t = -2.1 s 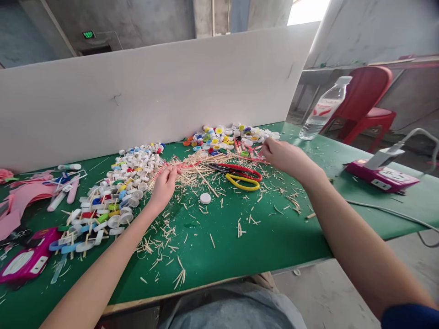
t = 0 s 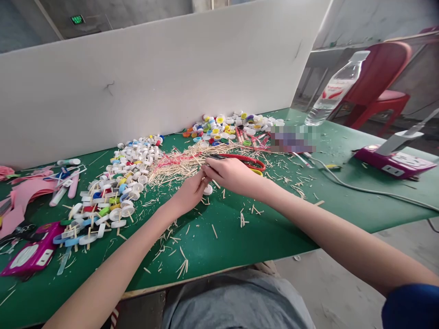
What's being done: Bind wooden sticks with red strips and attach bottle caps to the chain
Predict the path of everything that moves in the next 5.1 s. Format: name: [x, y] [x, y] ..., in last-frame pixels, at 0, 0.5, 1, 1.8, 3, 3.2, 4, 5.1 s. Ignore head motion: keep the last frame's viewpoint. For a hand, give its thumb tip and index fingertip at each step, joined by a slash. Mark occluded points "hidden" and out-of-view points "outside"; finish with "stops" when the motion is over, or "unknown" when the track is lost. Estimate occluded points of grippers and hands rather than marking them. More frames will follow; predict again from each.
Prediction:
white bottle cap: [208, 190] [208, 190] [208, 190] [208, 190] [204, 179] [204, 177] [208, 172] [213, 172]
dark metal nail: [209, 165] [209, 165] hidden hidden hidden hidden [198, 189] [212, 196]
thin wooden stick: hidden hidden [178, 153] hidden [182, 157] [183, 160] hidden [202, 172]
left hand: [207, 177]/[210, 181] [208, 176]/[211, 180] [209, 175]/[210, 181] [207, 177]/[209, 180] [190, 160]/[192, 169] [193, 157]/[197, 166] [201, 177]/[198, 180] [203, 177]/[207, 177]
right hand: [204, 169]/[211, 175] [199, 165]/[210, 173] [180, 159]/[186, 172] [176, 166]/[187, 179] [190, 178]/[199, 186] [198, 168]/[210, 184] [199, 162]/[209, 174] [205, 163]/[209, 174]

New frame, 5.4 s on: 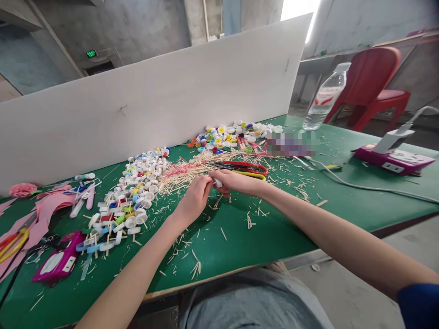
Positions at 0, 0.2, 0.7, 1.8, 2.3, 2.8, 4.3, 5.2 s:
white bottle cap: [218, 183] [217, 182] [209, 177] [206, 181] [204, 181] [205, 182] hidden [196, 174]
thin wooden stick: [211, 183] [208, 183] [201, 182] hidden hidden hidden hidden hidden
left hand: [211, 185]/[214, 186] [211, 183]/[213, 185] [209, 181]/[209, 182] [201, 179]/[201, 186] [199, 178]/[201, 187] [198, 181]/[199, 189] [199, 180]/[205, 186] [194, 174]/[195, 179]
right hand: [208, 171]/[218, 183] [206, 169]/[214, 180] [207, 172]/[210, 179] [205, 176]/[211, 186] [204, 177]/[207, 187] [203, 174]/[206, 186] [197, 174]/[196, 177] [225, 151]/[228, 157]

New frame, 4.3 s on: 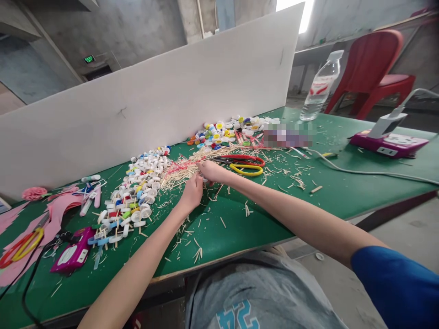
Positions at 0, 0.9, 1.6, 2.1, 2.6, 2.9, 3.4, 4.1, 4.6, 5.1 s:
white bottle cap: hidden [196, 168] [202, 170] [204, 167] [194, 165] [195, 165] [191, 161] [195, 156] [199, 158] [199, 158]
scissors with yellow and red handles: [238, 164] [238, 164] [238, 164] [236, 162] [231, 153] [236, 135] [229, 156] [226, 168] stops
thin wooden stick: hidden hidden [196, 173] [198, 171] [190, 169] [190, 168] [191, 166] [192, 164] [196, 166] [196, 165]
left hand: [199, 174]/[205, 179] [194, 168]/[195, 173] [199, 173]/[200, 173] [201, 172]/[198, 173] [189, 165]/[194, 173] [194, 167]/[193, 167] [189, 166]/[187, 164] [195, 165]/[196, 169] [198, 166]/[201, 173] [199, 166]/[201, 173]
right hand: [197, 169]/[196, 172] [222, 145]/[226, 150] [244, 147]/[244, 144] [242, 167]/[247, 168] [228, 160]/[236, 163] [226, 137]/[224, 147] [218, 162]/[233, 166] [219, 176]/[240, 176] stops

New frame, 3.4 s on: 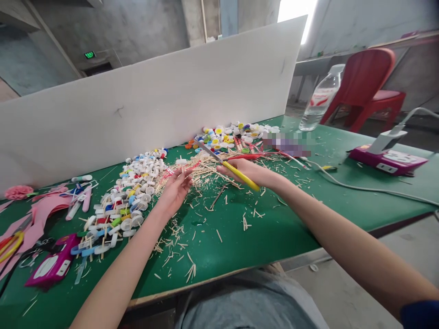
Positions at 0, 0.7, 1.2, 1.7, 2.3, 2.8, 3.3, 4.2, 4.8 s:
white bottle cap: [188, 168] [192, 163] [197, 166] [197, 165] [195, 166] [194, 170] [187, 183] [193, 166] [197, 168]
scissors with yellow and red handles: [228, 167] [225, 179] [224, 180] [223, 181] [222, 183] [220, 186] [215, 196] [217, 185] [217, 186]
left hand: [185, 172]/[184, 171] [192, 172]/[193, 176] [195, 174]/[198, 181] [196, 175]/[198, 182] [194, 175]/[193, 184] [180, 172]/[187, 172] [179, 172]/[184, 189] [191, 176]/[194, 181] [193, 181]/[196, 181]
right hand: [216, 172]/[231, 176] [216, 186]/[238, 187] [215, 187]/[236, 188] [215, 189]/[236, 189] [213, 189]/[234, 190] [213, 187]/[229, 185] [207, 201]/[222, 194] [207, 192]/[224, 193] [205, 189]/[223, 193]

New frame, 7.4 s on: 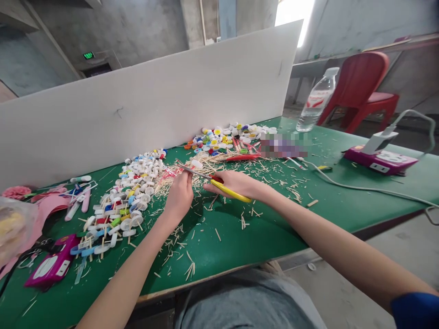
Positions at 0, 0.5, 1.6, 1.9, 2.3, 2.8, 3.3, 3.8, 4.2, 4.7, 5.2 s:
white bottle cap: [196, 164] [197, 166] [192, 182] [188, 182] [187, 183] [201, 173] [201, 173] [201, 173] [193, 148] [171, 147] [167, 147]
scissors with yellow and red handles: [215, 183] [215, 184] [210, 192] [209, 192] [210, 193] [210, 191] [225, 173] [240, 169] stops
left hand: [190, 175]/[195, 176] [192, 176]/[195, 181] [190, 176]/[186, 183] [196, 179]/[183, 184] [191, 176]/[186, 188] [181, 170]/[186, 176] [174, 168]/[180, 172] [185, 175]/[190, 179] [188, 177]/[193, 181] [187, 177]/[191, 178] [186, 174]/[190, 175]
right hand: [204, 188]/[218, 188] [204, 188]/[217, 189] [205, 195]/[215, 185] [206, 195]/[214, 186] [206, 198]/[217, 191] [208, 192]/[220, 188] [220, 174]/[233, 175] [215, 165]/[217, 157] [191, 151]/[195, 151] [170, 146]/[173, 148] [167, 148]/[169, 147]

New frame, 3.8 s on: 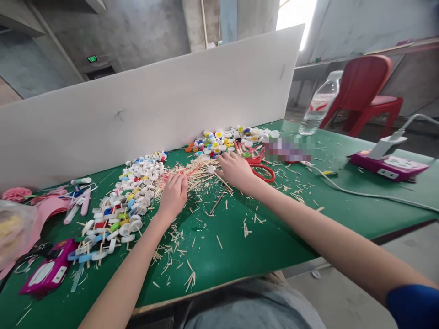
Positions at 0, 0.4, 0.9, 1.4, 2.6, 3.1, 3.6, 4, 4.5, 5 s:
white bottle cap: [212, 169] [195, 151] [172, 149] [168, 150] hidden hidden hidden hidden hidden hidden
long wooden stick: hidden hidden hidden hidden hidden hidden hidden [207, 161] [182, 164] [183, 175]
left hand: [186, 179]/[190, 182] [188, 181]/[193, 185] [188, 181]/[192, 182] [187, 178]/[190, 179] [189, 183]/[189, 187] [208, 177]/[213, 175] [217, 176]/[222, 179] [207, 167]/[210, 165] [185, 167]/[185, 167] [181, 169]/[181, 167]
right hand: [217, 168]/[218, 160] [192, 154]/[196, 154] [170, 149]/[173, 150] [168, 150]/[170, 149] [242, 171]/[247, 174] [240, 172]/[244, 172] [239, 173]/[241, 169] [239, 174]/[241, 169] [238, 156]/[242, 163] [237, 157]/[237, 158]

